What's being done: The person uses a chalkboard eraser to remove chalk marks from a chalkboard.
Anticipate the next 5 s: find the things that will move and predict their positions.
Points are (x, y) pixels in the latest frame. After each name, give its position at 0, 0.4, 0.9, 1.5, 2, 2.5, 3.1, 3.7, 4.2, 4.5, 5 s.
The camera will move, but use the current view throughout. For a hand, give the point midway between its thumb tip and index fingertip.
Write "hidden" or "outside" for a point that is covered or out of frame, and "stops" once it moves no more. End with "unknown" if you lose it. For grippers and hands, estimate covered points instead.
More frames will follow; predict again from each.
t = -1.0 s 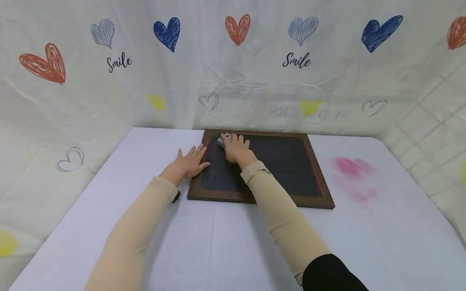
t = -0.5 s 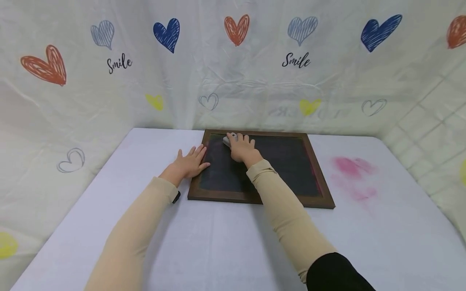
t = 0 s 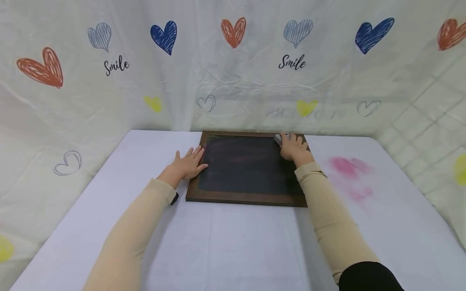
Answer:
gray chalkboard eraser: (281, 139) (279, 140) (227, 161) (241, 155) (278, 143) (229, 160) (239, 168) (283, 150) (294, 147) (305, 146) (328, 148)
right hand: (287, 138) (285, 140) (231, 163) (247, 156) (284, 143) (234, 164) (244, 169) (289, 150) (300, 146) (311, 144) (335, 146)

